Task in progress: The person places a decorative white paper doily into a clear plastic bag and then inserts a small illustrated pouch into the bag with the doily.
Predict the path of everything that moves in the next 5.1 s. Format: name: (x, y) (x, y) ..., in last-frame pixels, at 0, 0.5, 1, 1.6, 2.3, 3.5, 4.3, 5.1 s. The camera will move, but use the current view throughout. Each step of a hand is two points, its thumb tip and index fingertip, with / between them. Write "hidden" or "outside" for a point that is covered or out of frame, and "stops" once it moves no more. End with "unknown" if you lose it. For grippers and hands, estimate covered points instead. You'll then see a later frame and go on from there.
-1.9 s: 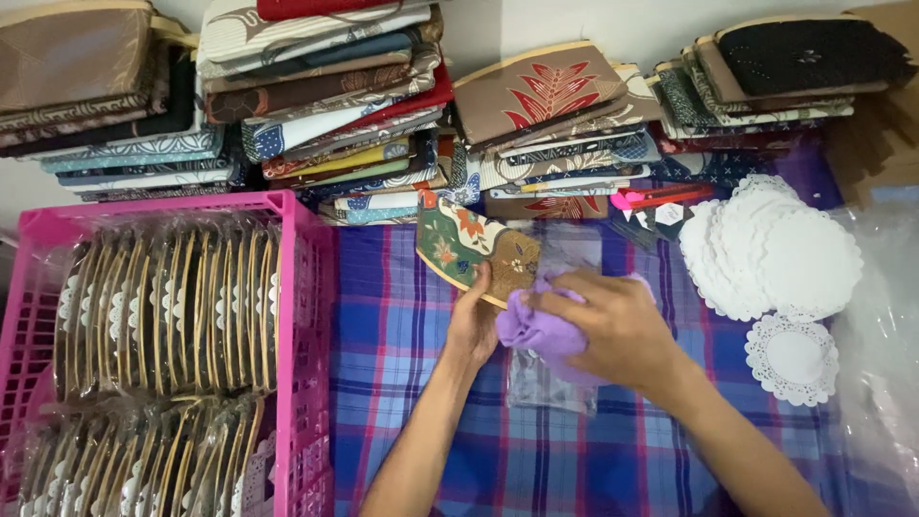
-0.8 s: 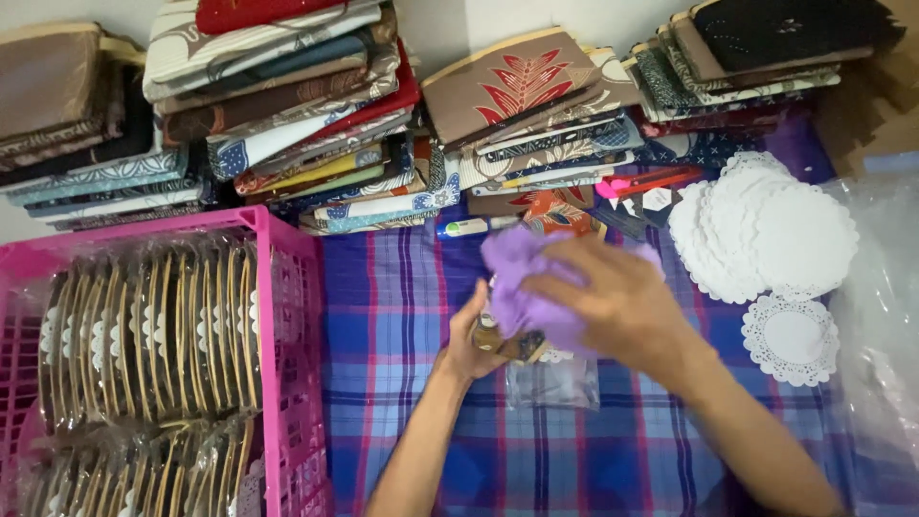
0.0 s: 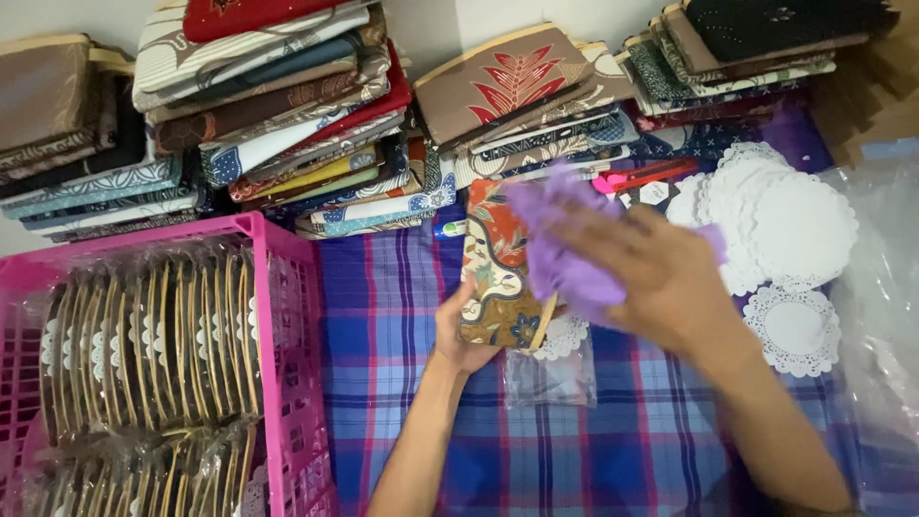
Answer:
floral patterned zip pouch: (503, 270) (502, 251) (509, 226) (515, 296) (508, 290) (506, 299) (506, 236) (513, 240)
purple cloth: (574, 244) (534, 343) (513, 309) (565, 253) (575, 243) (550, 274) (492, 326) (496, 340)
left hand: (472, 278)/(508, 252) (489, 273)/(502, 246) (500, 272)/(512, 254) (513, 275)/(528, 258) (502, 270)/(512, 257) (508, 274)/(522, 259) (479, 282)/(483, 272) (495, 271)/(506, 253)
right hand: (564, 293)/(549, 231) (566, 393)/(508, 343) (532, 347)/(495, 304) (560, 284)/(538, 231) (566, 274)/(565, 225) (557, 289)/(551, 272) (510, 371)/(479, 331) (523, 367)/(475, 335)

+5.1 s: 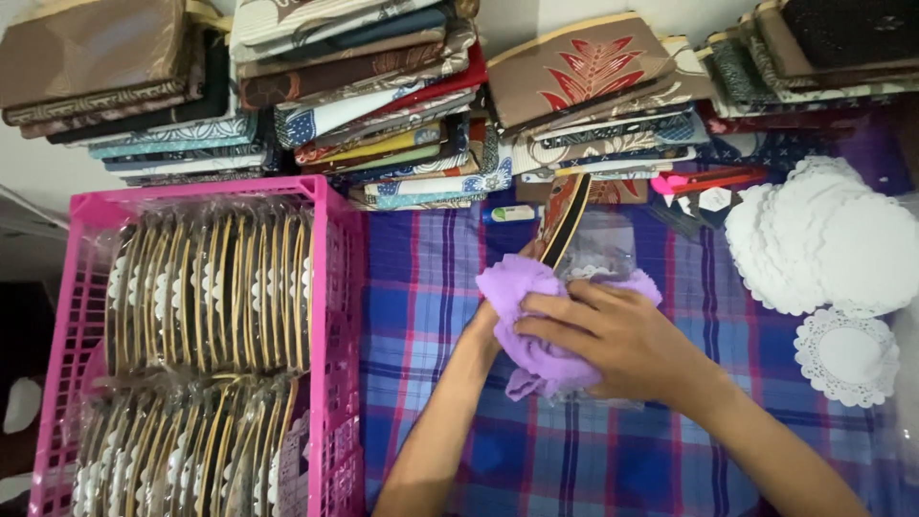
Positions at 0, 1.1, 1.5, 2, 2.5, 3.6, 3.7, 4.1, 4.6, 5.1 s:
floral patterned zip pouch: (560, 230) (544, 273) (543, 289) (560, 219) (575, 300) (543, 246) (533, 233) (552, 259) (664, 191) (674, 172)
purple cloth: (543, 327) (581, 270) (606, 252) (556, 289) (658, 240) (734, 292) (729, 303) (770, 312) stops
clear plastic bag with white doily: (596, 270) (596, 270) (596, 270) (596, 270) (596, 270) (596, 270) (596, 270) (596, 270) (596, 270) (578, 318)
left hand: (539, 259)/(551, 242) (531, 268)/(538, 254) (545, 261)/(550, 254) (536, 268)/(541, 246) (563, 288)/(577, 267) (530, 252)/(544, 232) (528, 253)/(528, 218) (553, 274)/(547, 270) (595, 272)/(539, 244) (582, 285)/(559, 234)
right hand: (566, 357)/(524, 320) (597, 321)/(556, 268) (603, 295)/(588, 223) (602, 292)/(530, 296) (683, 258)/(666, 184) (771, 330)/(705, 236) (733, 342)/(710, 259) (613, 319)/(589, 248) (719, 190)/(739, 151) (691, 190)/(743, 156)

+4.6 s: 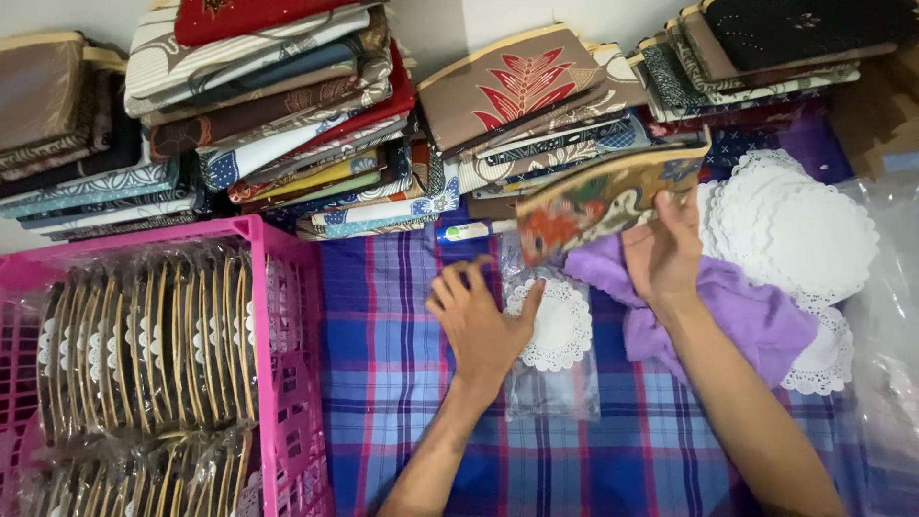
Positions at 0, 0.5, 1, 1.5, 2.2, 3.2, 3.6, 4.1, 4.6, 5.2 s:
floral patterned zip pouch: (610, 198) (617, 180) (603, 197) (611, 196) (607, 195) (588, 214) (597, 207) (581, 230) (585, 220) (577, 233)
clear plastic bag with white doily: (550, 325) (536, 332) (537, 329) (545, 317) (541, 310) (542, 314) (547, 304) (545, 303) (547, 293) (547, 290)
left hand: (549, 285)/(492, 262) (536, 300)/(509, 250) (538, 302)/(524, 258) (547, 323)/(521, 246) (541, 309)/(516, 243) (543, 305)/(532, 256) (548, 316)/(515, 230) (543, 306)/(521, 233) stops
right hand: (660, 194)/(676, 154) (634, 196)/(680, 159) (625, 193)/(690, 150) (629, 213)/(714, 171) (628, 208)/(703, 166) (599, 229)/(664, 148) (580, 230)/(669, 157) (588, 217)/(658, 169) (615, 192)/(666, 152) (616, 198)/(645, 175)

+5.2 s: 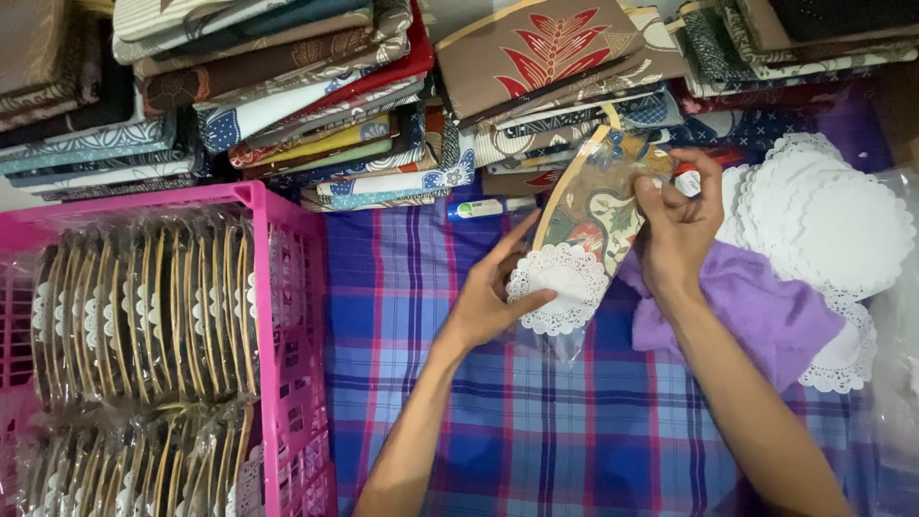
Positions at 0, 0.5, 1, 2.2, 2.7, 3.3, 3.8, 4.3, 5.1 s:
floral patterned zip pouch: (600, 215) (609, 213) (598, 219) (569, 226) (536, 270) (552, 278) (541, 276) (568, 261) (564, 279)
clear plastic bag with white doily: (564, 276) (572, 266) (570, 266) (519, 213) (508, 233) (522, 240) (509, 239) (534, 223) (535, 229)
left hand: (557, 296)/(538, 214) (557, 304)/(544, 221) (558, 306)/(543, 220) (495, 255)/(470, 232) (490, 254)/(495, 219) (534, 262)/(539, 261) (521, 258)/(517, 274) (610, 333)/(568, 296) (559, 348)/(536, 309)
right hand: (644, 179)/(679, 155) (657, 164)/(693, 152) (657, 167)/(682, 163) (611, 289)/(662, 245) (615, 286)/(596, 287) (607, 302)/(607, 308) (599, 287)/(591, 279) (618, 278)/(608, 270) (586, 306)/(617, 260)

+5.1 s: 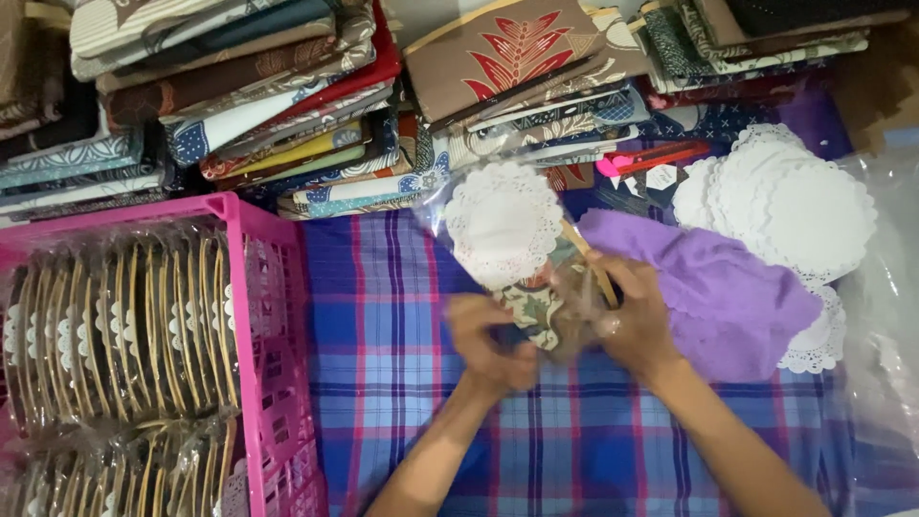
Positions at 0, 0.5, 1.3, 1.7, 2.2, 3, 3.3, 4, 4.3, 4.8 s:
floral patterned zip pouch: (538, 280) (521, 281) (526, 282) (531, 289) (543, 294) (548, 272) (543, 273) (530, 266) (529, 271) (523, 271)
clear plastic bag with white doily: (507, 233) (485, 247) (497, 244) (503, 252) (519, 266) (526, 260) (532, 266) (526, 263) stops
left hand: (536, 350)/(512, 312) (498, 267)/(503, 260) (515, 259)/(514, 300) (477, 245)/(502, 266) (465, 258)/(488, 248) (526, 274)/(516, 251) (542, 285)/(521, 249) (516, 266)/(491, 242) (512, 263)/(489, 239) (513, 277)/(493, 243)
right hand: (563, 305)/(590, 258) (563, 287)/(569, 274) (554, 288)/(549, 269) (553, 303)/(551, 290) (571, 310)/(572, 307) (596, 296)/(606, 253) (578, 287)/(600, 265) (604, 280)/(617, 258) (597, 292)/(609, 258) (602, 286)/(615, 248)

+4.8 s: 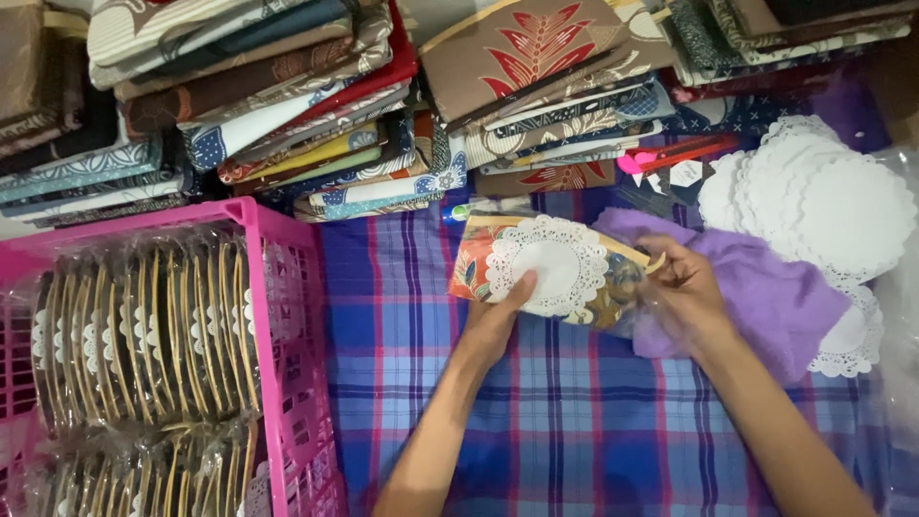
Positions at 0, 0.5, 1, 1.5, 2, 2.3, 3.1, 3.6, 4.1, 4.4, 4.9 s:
floral patterned zip pouch: (549, 270) (547, 260) (553, 264) (554, 267) (572, 271) (595, 269) (604, 311) (591, 310) stops
purple cloth: (747, 294) (747, 294) (747, 294) (747, 294) (747, 294) (747, 294) (762, 305) (655, 343) (647, 323) (648, 280) (641, 246)
clear plastic bag with white doily: (549, 267) (546, 258) (553, 260) (554, 263) (567, 268) (593, 269) (620, 325) (606, 313) stops
left hand: (539, 276)/(518, 242) (513, 258)/(510, 237) (508, 257)/(520, 235) (496, 257)/(522, 236) (488, 254)/(526, 237) (514, 269)/(537, 254) (585, 380)/(517, 302) (632, 426)/(603, 372) (627, 427)/(598, 372) (627, 434)/(617, 352) (623, 435)/(613, 356)
right hand: (632, 287)/(646, 248) (645, 270)/(649, 241) (645, 261)/(649, 255) (668, 252)/(661, 264) (676, 248)/(668, 268) (707, 244)/(695, 250) (665, 328)/(661, 277) (619, 381)/(587, 347) (566, 347)/(542, 324) (586, 273)/(551, 256) (579, 219)/(550, 196)

